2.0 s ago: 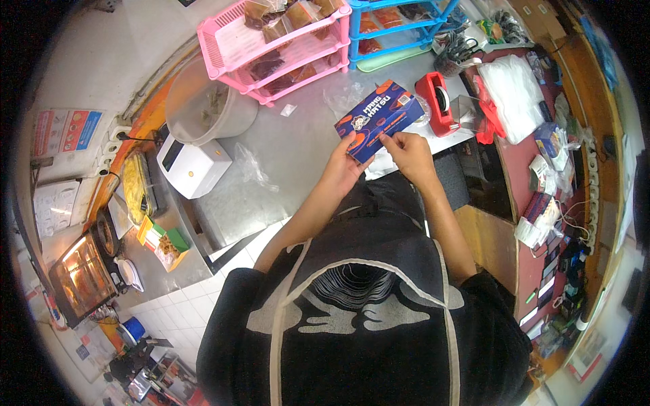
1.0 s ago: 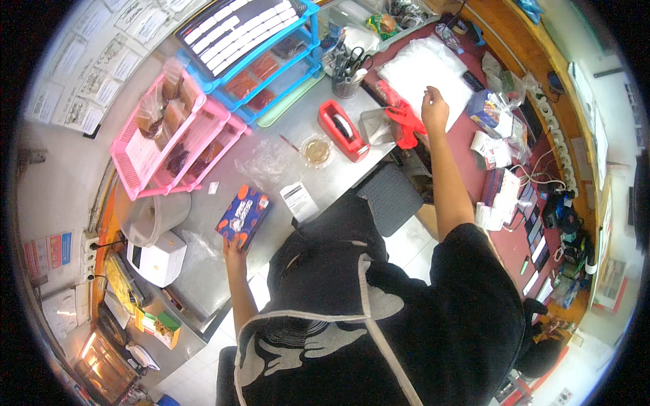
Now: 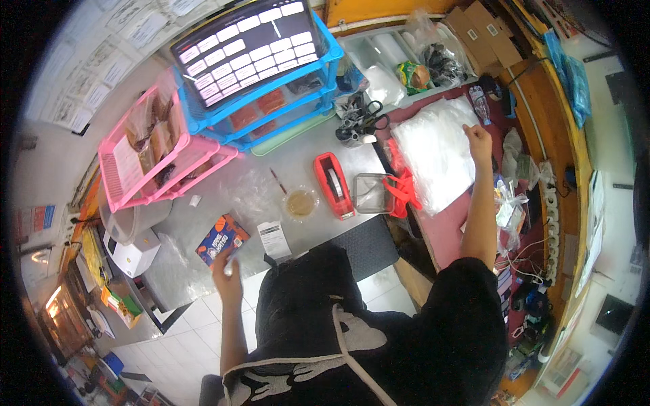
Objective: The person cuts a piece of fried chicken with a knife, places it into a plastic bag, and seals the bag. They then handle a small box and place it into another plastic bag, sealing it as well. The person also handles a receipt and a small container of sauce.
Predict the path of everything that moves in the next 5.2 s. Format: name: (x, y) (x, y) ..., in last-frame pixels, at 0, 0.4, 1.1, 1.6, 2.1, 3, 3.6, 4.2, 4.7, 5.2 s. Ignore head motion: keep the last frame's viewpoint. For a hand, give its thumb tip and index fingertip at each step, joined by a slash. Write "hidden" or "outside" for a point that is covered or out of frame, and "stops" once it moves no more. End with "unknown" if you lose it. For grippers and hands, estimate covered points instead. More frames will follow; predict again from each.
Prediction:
blue and orange food box: (222, 241) (216, 245) (216, 245) (216, 245) (216, 245) (216, 245) (224, 237) (215, 279) (194, 278) (183, 254)
large clear plastic bag: (439, 144) (295, 217) (184, 280) (186, 265) (187, 269) (138, 273) (150, 295) (165, 247) (175, 221) (180, 206)
left hand: (236, 261)/(229, 249) (289, 232)/(301, 215) (144, 288)/(154, 268) (180, 289)/(174, 279) (170, 286)/(171, 287) (132, 303)/(127, 295) (152, 288)/(150, 275) (154, 262)/(161, 238) (159, 271)/(160, 244) (173, 279)/(165, 259)
right hand: (464, 126)/(468, 137) (293, 271)/(295, 265) (203, 272)/(199, 253) (180, 284)/(177, 254) (184, 268)/(182, 246) (147, 281)/(128, 263) (238, 250)/(207, 232) (222, 263)/(214, 258) (182, 268)/(187, 270) (187, 237)/(178, 235)

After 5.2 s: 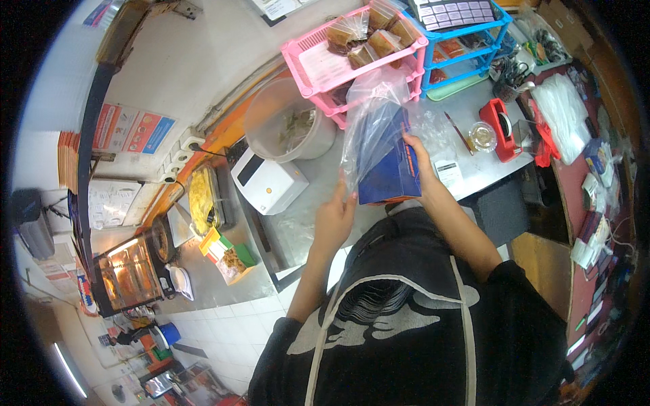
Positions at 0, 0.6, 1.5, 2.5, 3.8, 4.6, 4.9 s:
blue and orange food box: (387, 157) (402, 134) (411, 118) (406, 135) (415, 103) (406, 179) (401, 184)
large clear plastic bag: (372, 122) (399, 102) (398, 102) (413, 132) (415, 116) (398, 182) (390, 187)
left hand: (353, 196)/(343, 175) (368, 185)/(371, 180) (394, 199)/(389, 181) (371, 154)/(354, 125) (425, 207)/(422, 204) (361, 189)/(364, 168) (348, 190)/(349, 169)
right hand: (406, 131)/(380, 140) (417, 126)/(424, 115) (449, 103)/(418, 90) (415, 126)/(413, 114) (423, 96)/(439, 100) (387, 200)/(375, 175) (395, 201)/(376, 181)

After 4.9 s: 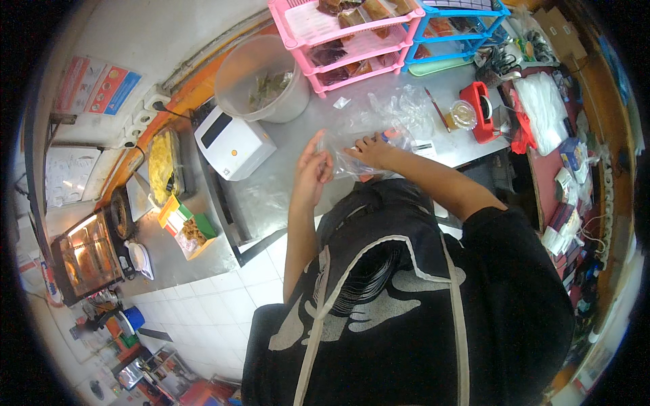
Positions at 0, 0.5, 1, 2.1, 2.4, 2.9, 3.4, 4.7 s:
large clear plastic bag: (364, 155) (366, 159) (369, 157) (380, 164) stops
white paper receipt: (425, 151) (425, 151) (425, 161) (386, 157) (385, 151) (389, 160) stops
left hand: (323, 152)/(324, 132) (320, 155)/(324, 137) (320, 158)/(317, 142) (363, 158)/(355, 145) (393, 164)/(392, 160) (384, 180)/(384, 158) (383, 175)/(382, 148) (388, 176)/(390, 157)
right hand: (366, 172)/(347, 150) (377, 169)/(371, 145) (432, 151)/(444, 146) (390, 171)/(400, 161) (393, 164)/(403, 155) (492, 124)/(494, 125) (490, 144)/(489, 147) (412, 161)/(418, 159)

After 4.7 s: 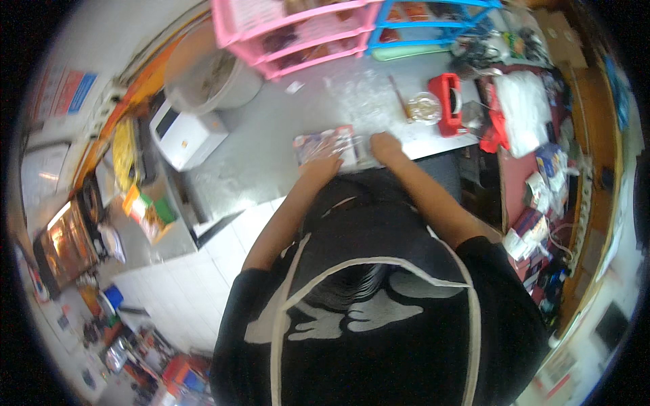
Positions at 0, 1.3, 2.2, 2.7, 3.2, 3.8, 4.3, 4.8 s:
large clear plastic bag: (335, 150) (303, 152) (266, 170) (326, 144) stops
small clear plastic bag: hidden hidden hidden hidden hidden hidden (528, 3) (486, 96)
left hand: (340, 163)/(344, 144) (270, 173)/(255, 169) (266, 190)/(272, 196) (237, 187)/(245, 190) (239, 194)/(241, 194) (243, 191)/(248, 194) (264, 149)/(244, 148) (479, 86)/(473, 84)
right hand: (367, 149)/(374, 147) (496, 40)/(496, 44) (278, 179)/(274, 174) (476, 12)/(466, 4) (458, 12)/(465, 11) (460, 17)/(462, 18) (523, 7)/(519, 10) (483, 106)/(491, 94)

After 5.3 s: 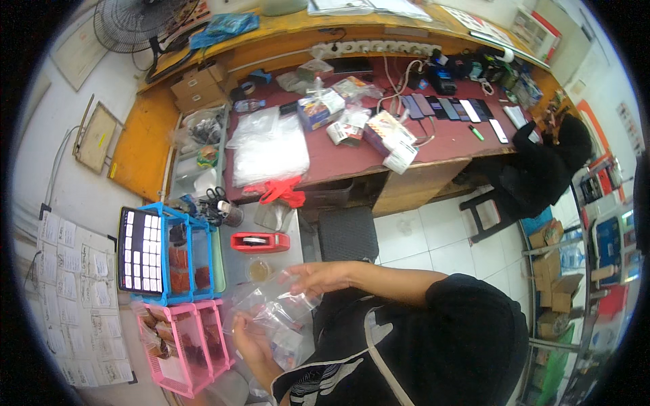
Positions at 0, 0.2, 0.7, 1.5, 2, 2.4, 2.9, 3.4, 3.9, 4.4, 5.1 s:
small clear plastic bag: (274, 302) (277, 308) (269, 318) (286, 334) (309, 333) (324, 336) (303, 362) (290, 359) (271, 353) (265, 340) (288, 319)
left hand: (238, 317)/(248, 320) (248, 320)/(258, 323) (281, 334)/(266, 331) (285, 333)/(283, 334) (308, 338)/(307, 341) (317, 330)/(314, 337) (313, 367)/(301, 368) (308, 374)/(289, 370) (271, 367)/(268, 362) (264, 344)/(259, 344) (292, 335)/(286, 336)
right hand: (292, 288)/(286, 292) (304, 304)/(302, 310) (293, 324)/(296, 319) (286, 328)/(299, 327) (313, 326)/(317, 318) (334, 332)/(336, 328) (248, 327)/(218, 305) (146, 296)/(118, 277) (236, 349)/(210, 329) (258, 334)/(245, 332) (275, 302)/(267, 301)

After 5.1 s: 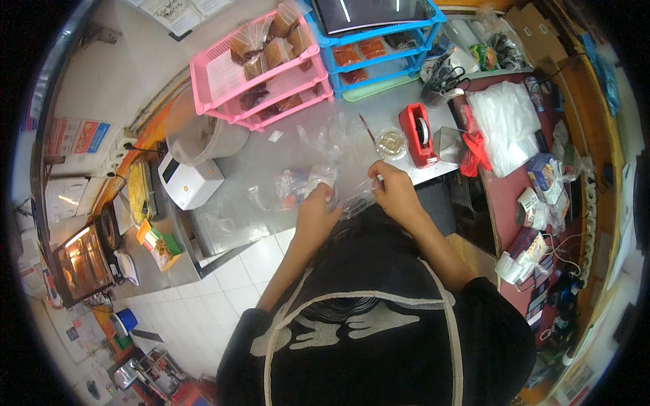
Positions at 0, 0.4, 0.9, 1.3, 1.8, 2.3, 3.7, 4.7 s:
small clear plastic bag: (355, 197) (359, 186) (355, 180) (357, 182) (365, 195) (363, 195) (361, 210) (359, 201)
small clear sauce cup: (391, 144) (391, 144) (391, 144) (391, 144) (391, 144) (391, 144) (391, 144) (366, 186)
left hand: (333, 203)/(329, 196) (341, 193)/(336, 193) (341, 183)/(334, 188) (361, 187)/(353, 190) (367, 198)/(366, 186) (379, 216)/(378, 208) (344, 207)/(342, 212) (353, 193)/(357, 193)
right hand: (375, 181)/(374, 172) (386, 196)/(374, 169) (351, 211)/(351, 202) (355, 207)/(352, 192) (366, 214)/(369, 178) (356, 211)/(351, 185) (374, 188)/(372, 172) (365, 197)/(359, 172)

